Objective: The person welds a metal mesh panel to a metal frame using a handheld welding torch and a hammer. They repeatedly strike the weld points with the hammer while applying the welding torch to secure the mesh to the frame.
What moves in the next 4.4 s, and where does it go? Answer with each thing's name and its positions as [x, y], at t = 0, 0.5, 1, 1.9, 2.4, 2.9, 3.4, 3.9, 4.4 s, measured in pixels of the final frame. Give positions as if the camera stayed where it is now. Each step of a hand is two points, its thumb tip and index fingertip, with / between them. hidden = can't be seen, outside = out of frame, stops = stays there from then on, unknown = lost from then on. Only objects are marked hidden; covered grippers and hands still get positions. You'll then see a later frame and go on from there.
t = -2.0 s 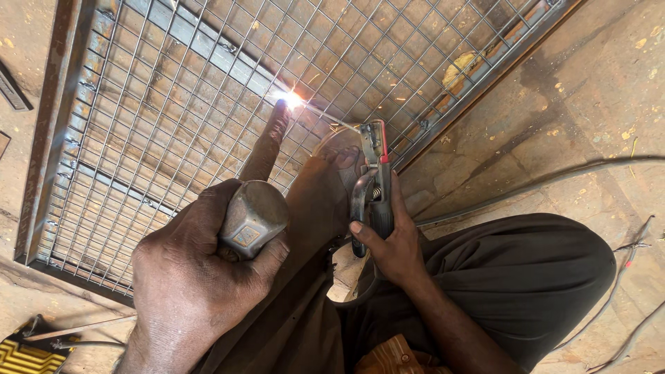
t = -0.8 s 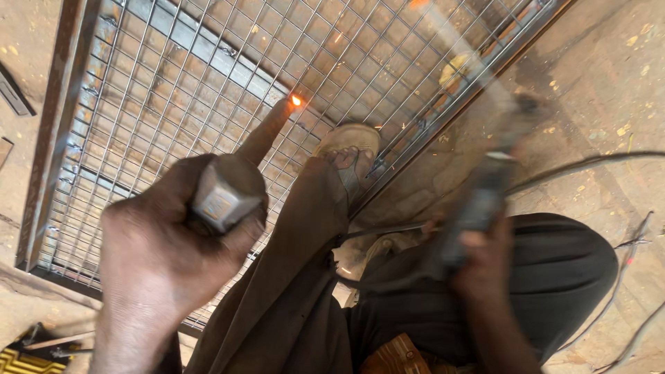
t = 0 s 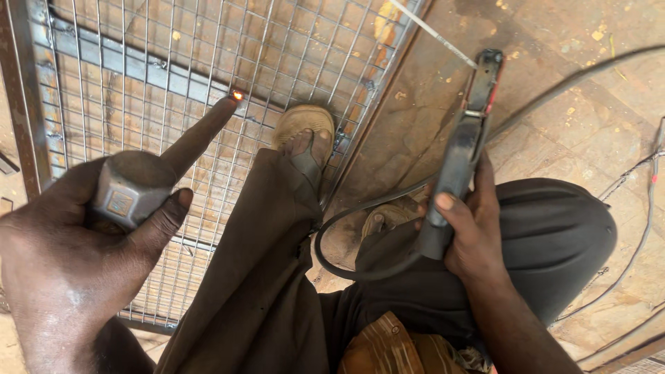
steel-headed hammer with wooden handle: [154, 175] [258, 148] [243, 103] [260, 131] [222, 107] [167, 16] [260, 78] [324, 137] [265, 150]
black and red welding electrode holder with rod: [460, 156] [510, 170] hidden hidden hidden outside outside outside outside
left hand: [175, 194]/[126, 162] [270, 181]/[241, 148] [279, 115]/[229, 93] [271, 152]/[236, 125] [240, 118]/[206, 118] [202, 39]/[173, 51] [287, 90]/[228, 84] [357, 141]/[303, 138] [312, 153]/[244, 169]
right hand: [439, 196]/[471, 140] [515, 204]/[500, 151] outside unknown

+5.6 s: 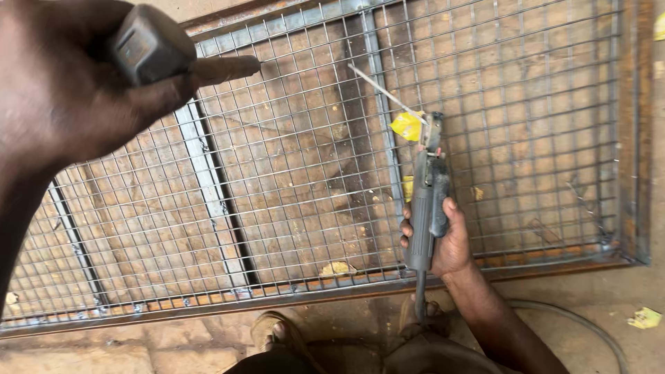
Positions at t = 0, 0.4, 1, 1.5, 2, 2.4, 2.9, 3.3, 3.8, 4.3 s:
steel-headed hammer with wooden handle: [171, 54] [170, 68] [171, 46] [179, 49] [184, 57] stops
black and red welding electrode holder with rod: [428, 192] [380, 140] [325, 107] [320, 117] [328, 116] [329, 117] [328, 115] [328, 118] [325, 119] [354, 113]
left hand: [185, 80]/[155, 59] [181, 104]/[158, 41] [176, 92]/[152, 17] [181, 87]/[156, 36] [190, 103]/[162, 46] [192, 111]/[163, 50] [192, 104]/[161, 41] [189, 106]/[158, 55] [187, 106]/[157, 41] [187, 93]/[159, 41]
right hand: [453, 200]/[415, 193] [362, 194]/[392, 119] [306, 172]/[341, 87] [303, 178]/[335, 101] [309, 164]/[345, 102] [309, 163]/[344, 101] [307, 164]/[341, 99] [308, 167]/[345, 106] [306, 171]/[342, 107] [322, 165]/[361, 95]

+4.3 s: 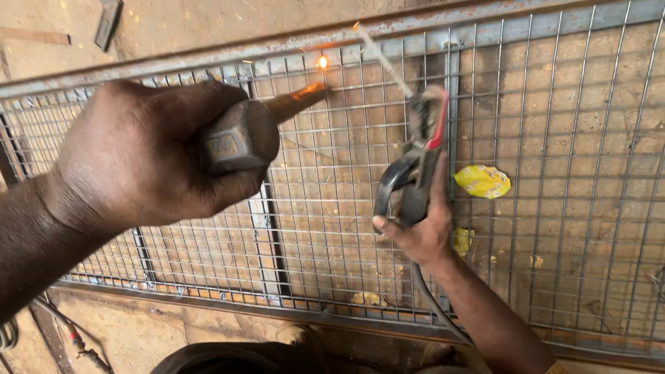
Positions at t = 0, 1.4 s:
steel-headed hammer with wooden handle: [256, 128] [337, 112]
black and red welding electrode holder with rod: [418, 166] [509, 212]
left hand: [256, 162]/[236, 108] [340, 145]/[324, 87]
right hand: [374, 216]/[429, 147] [465, 248]/[540, 187]

